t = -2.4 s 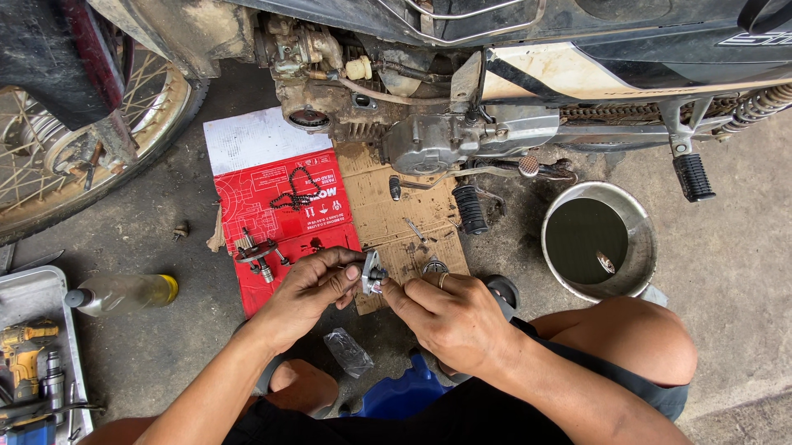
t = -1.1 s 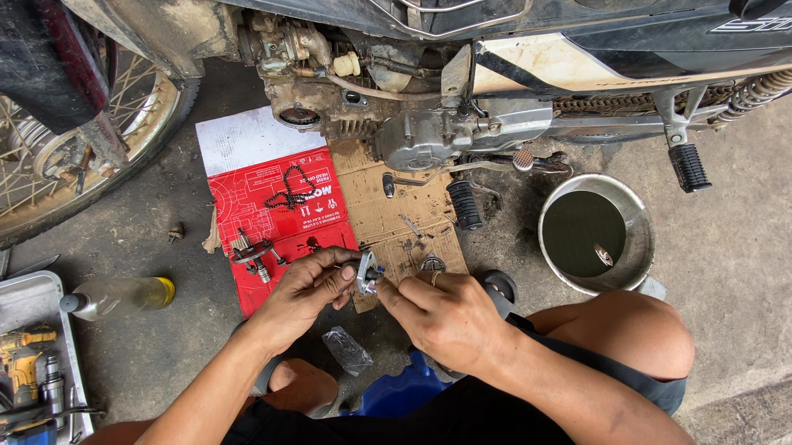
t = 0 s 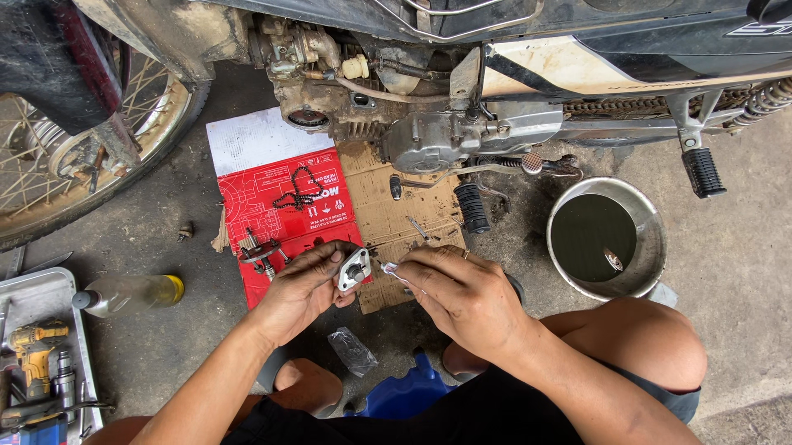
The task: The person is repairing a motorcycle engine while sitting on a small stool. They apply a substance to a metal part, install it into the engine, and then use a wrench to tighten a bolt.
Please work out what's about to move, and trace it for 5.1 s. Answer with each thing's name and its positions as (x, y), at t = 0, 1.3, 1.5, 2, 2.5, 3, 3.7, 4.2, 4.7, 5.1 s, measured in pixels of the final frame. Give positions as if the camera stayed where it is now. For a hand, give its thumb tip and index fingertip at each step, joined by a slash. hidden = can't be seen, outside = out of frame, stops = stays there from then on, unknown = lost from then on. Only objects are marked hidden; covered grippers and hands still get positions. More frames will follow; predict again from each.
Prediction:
silver metal chain tensioner: (354, 269) (366, 270) (365, 271) (370, 271) (368, 267) (352, 209) (353, 128) (353, 108) (350, 103) (350, 102)
small sealant tube: (392, 271) (368, 296) (372, 293) (378, 283) (416, 241) (363, 336) stops
left hand: (340, 261)/(364, 262) (355, 264)/(366, 274) (353, 265)/(364, 275) (358, 267)/(366, 277) (353, 262)/(368, 268) (343, 217)/(343, 207) (360, 142)/(353, 128) (359, 118)/(348, 107) (361, 108)/(347, 106) (358, 108)/(352, 116)
right hand: (412, 281)/(398, 283) (373, 319)/(369, 310) (375, 317)/(369, 310) (378, 306)/(371, 297) (426, 254)/(414, 247) (382, 306)/(369, 291) (439, 354)/(413, 351) (423, 376)/(422, 367) (433, 390)/(421, 376) (419, 382)/(422, 374)

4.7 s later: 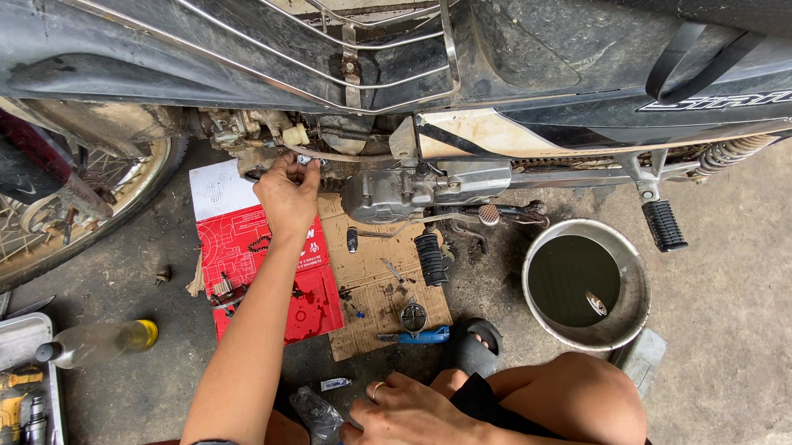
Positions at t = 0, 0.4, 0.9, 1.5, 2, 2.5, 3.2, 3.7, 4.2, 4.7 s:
right hand: outside/(367, 442) outside/(367, 441) outside/(368, 441) (340, 212)/(334, 204) (340, 170)/(335, 171) (348, 181)/(339, 167) stops

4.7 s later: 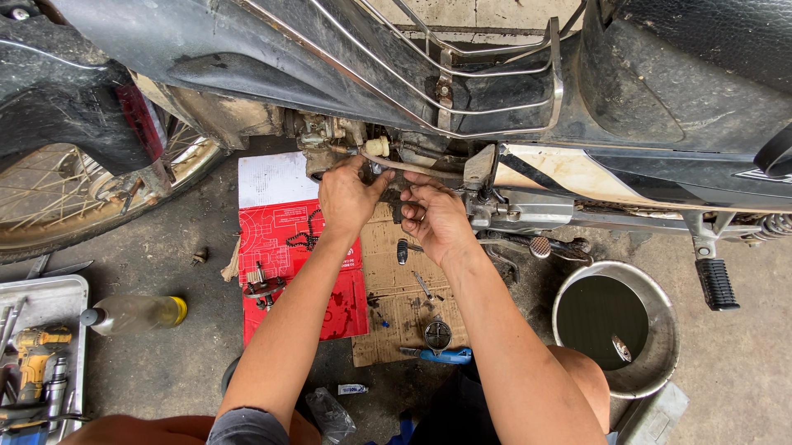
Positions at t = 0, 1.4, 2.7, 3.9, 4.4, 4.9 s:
round metal flywheel puller: (264, 288) (264, 289) (258, 257) (258, 257) (258, 257) (251, 259)
left hand: (389, 183)/(373, 171) (282, 315)/(272, 315) (418, 333)/(408, 333) (356, 317)/(356, 312) (387, 338)/(385, 338) (269, 271)/(249, 274)
right hand: (414, 195)/(407, 180) (407, 335)/(389, 314) (447, 299)/(431, 271) (391, 298)/(377, 282) (405, 301)/(393, 281) (409, 309)/(400, 285)

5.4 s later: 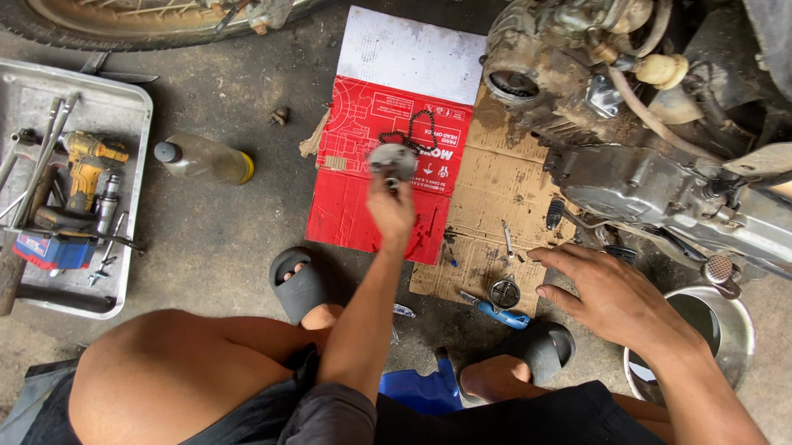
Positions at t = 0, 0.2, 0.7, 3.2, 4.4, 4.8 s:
round metal flywheel puller: (392, 163) (469, 174) (415, 158) (331, 156) stops
left hand: (400, 185)/(394, 173) (466, 199)/(467, 186) (413, 187)/(411, 170) (506, 115)/(500, 108) (451, 240)/(469, 228) (39, 216)/(40, 203)
right hand: (540, 296)/(530, 259) (530, 293)/(518, 256) (536, 300)/(524, 264) (600, 346)/(588, 343) (524, 286)/(515, 270) (462, 311)/(455, 295)

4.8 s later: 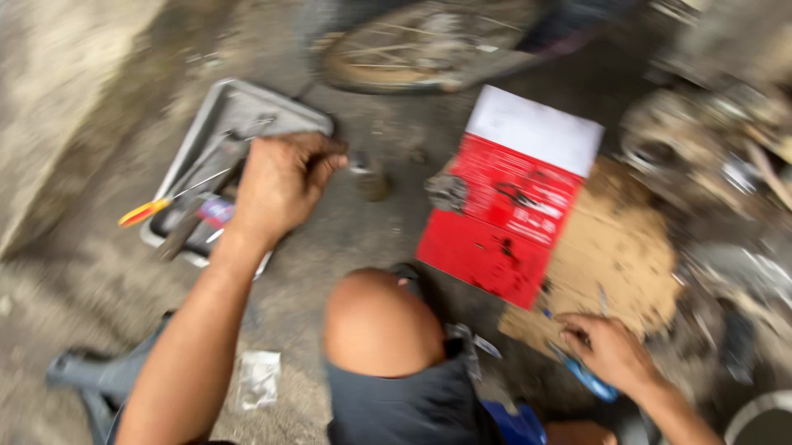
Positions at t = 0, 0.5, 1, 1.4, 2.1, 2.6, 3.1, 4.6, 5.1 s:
thin L-shaped wrench: (260, 228) (260, 228) (260, 228) (262, 239) (790, 208) outside outside outside outside
left hand: (347, 163)/(346, 156) (224, 275)/(237, 272) (236, 265)/(241, 257) (259, 270)/(262, 265) (696, 261)/(684, 253) outside outside (715, 160)/(710, 158) (716, 163)/(719, 161)
right hand: (566, 340)/(558, 325) (450, 283)/(440, 274) (507, 325)/(505, 312) (504, 313)/(503, 302) outside outside outside outside outside

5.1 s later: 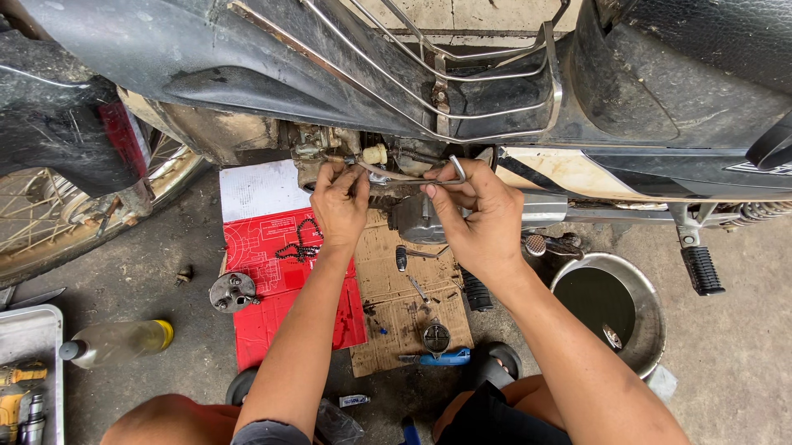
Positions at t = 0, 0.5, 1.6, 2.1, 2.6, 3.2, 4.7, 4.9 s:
thin L-shaped wrench: (421, 180) (395, 171) (384, 174) (377, 181) (375, 178) (384, 169) (385, 161) (386, 167)
left hand: (363, 178)/(363, 175) (370, 183)/(366, 175) (370, 184)/(368, 175) (370, 183)/(369, 174) (381, 188)/(359, 173) (383, 191)/(361, 174) stops
right hand: (436, 193)/(442, 184) (409, 178)/(401, 170) (386, 170)/(369, 159) (383, 190)/(366, 174) (361, 180)/(366, 180) (397, 135)/(374, 151) (400, 144)/(384, 149) (405, 143)/(387, 149)

